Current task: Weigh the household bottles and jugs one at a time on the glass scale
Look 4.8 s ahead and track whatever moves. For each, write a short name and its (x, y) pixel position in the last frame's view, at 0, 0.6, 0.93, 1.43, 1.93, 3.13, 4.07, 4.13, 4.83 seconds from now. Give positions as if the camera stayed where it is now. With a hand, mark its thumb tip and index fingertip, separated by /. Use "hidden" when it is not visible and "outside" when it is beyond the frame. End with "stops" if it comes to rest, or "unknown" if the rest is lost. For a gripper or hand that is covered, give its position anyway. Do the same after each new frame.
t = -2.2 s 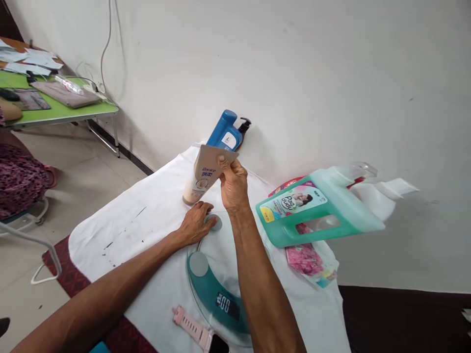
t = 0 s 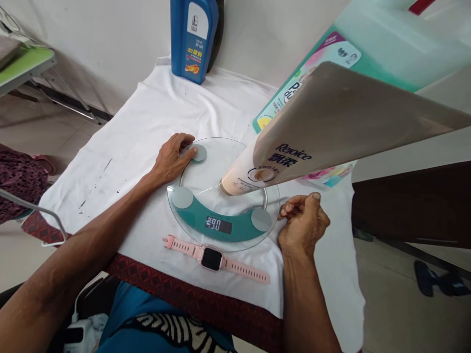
beige Rejoice tube: (316, 132) (280, 152) (315, 148) (403, 147) (362, 133) (380, 122) stops
blue motor oil bottle: (193, 34) (193, 34) (193, 34) (193, 34) (193, 34) (185, 44) (266, 146) (269, 143) (279, 127)
right hand: (320, 189)/(291, 203) (228, 188)/(250, 168) (238, 175)/(249, 177) (305, 155)/(319, 160) (286, 151)/(301, 157) (178, 38)/(193, 34) (265, 147)/(291, 138) (264, 155)/(290, 146) (317, 204)/(293, 194)

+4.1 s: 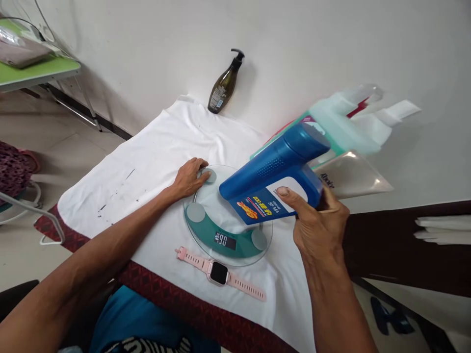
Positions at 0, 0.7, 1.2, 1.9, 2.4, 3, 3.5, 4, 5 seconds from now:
blue motor oil bottle: (274, 179) (280, 170) (280, 170) (280, 170) (276, 177) (440, 273) (346, 224) (351, 220) (351, 220)
right hand: (277, 188)/(291, 185) (308, 229)/(287, 220) (303, 225)/(280, 221) (296, 223)/(290, 214) (272, 194)/(287, 188) (391, 270)/(452, 283) (337, 226)/(358, 234) unknown

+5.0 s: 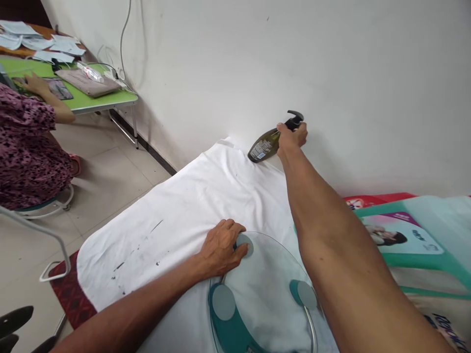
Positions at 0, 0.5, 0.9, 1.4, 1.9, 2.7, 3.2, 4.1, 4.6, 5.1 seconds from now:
dark pump bottle: hidden hidden (349, 348) (360, 347) (364, 346) (364, 346) (361, 345) outside outside outside
left hand: (245, 244)/(245, 234) (243, 244)/(243, 235) (242, 242)/(243, 236) (244, 242)/(244, 237) (247, 244)/(245, 237) (250, 245)/(245, 235) (252, 247)/(245, 234) (255, 248)/(246, 235) (315, 264)/(293, 232) outside/(418, 311)

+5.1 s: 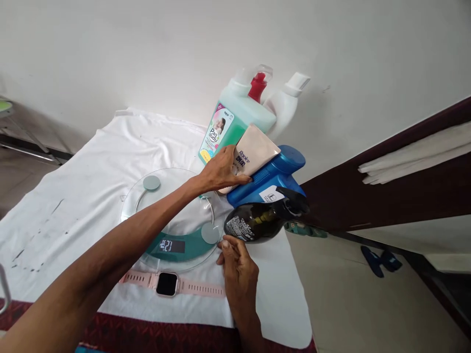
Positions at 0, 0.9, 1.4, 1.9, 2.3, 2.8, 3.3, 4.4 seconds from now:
beige Rejoice tube: (249, 157) (192, 154) (206, 147) (206, 147) (206, 147) (206, 147) (206, 147) (176, 156)
left hand: (248, 181)/(238, 160) (192, 192)/(181, 160) (139, 166)/(142, 165) (136, 167)/(143, 177) (139, 169)/(145, 178) (140, 170)/(145, 178) (140, 173)/(144, 181) (185, 185)/(170, 171)
right hand: (226, 239)/(221, 239) (209, 244)/(217, 260) (207, 240)/(217, 265) stops

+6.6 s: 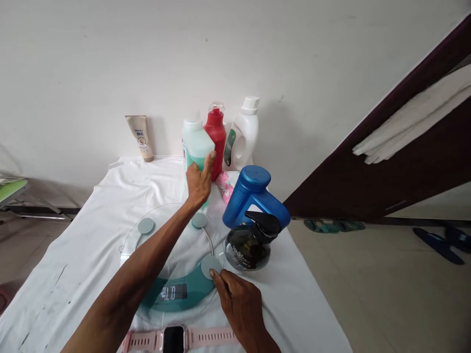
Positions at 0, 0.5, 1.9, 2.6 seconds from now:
green detergent jug: (197, 155) (165, 155) (125, 140) (125, 140)
left hand: (212, 151)/(212, 171) (142, 135)/(151, 161) unknown
right hand: (216, 271)/(220, 292) (213, 272)/(223, 294) (208, 278)/(221, 295) (208, 279)/(223, 298)

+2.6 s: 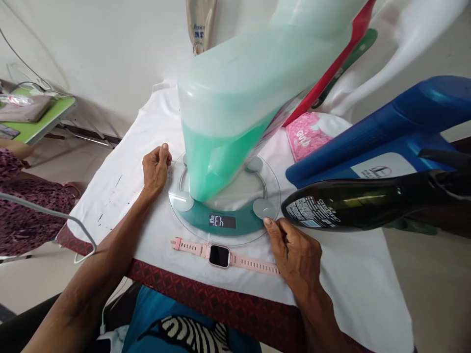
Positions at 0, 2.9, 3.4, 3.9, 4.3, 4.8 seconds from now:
red detergent jug: (335, 64) (335, 64) (302, 58) (272, 54) (241, 52) (217, 136)
left hand: (169, 143)/(167, 165) (298, 20)/(277, 22) unknown

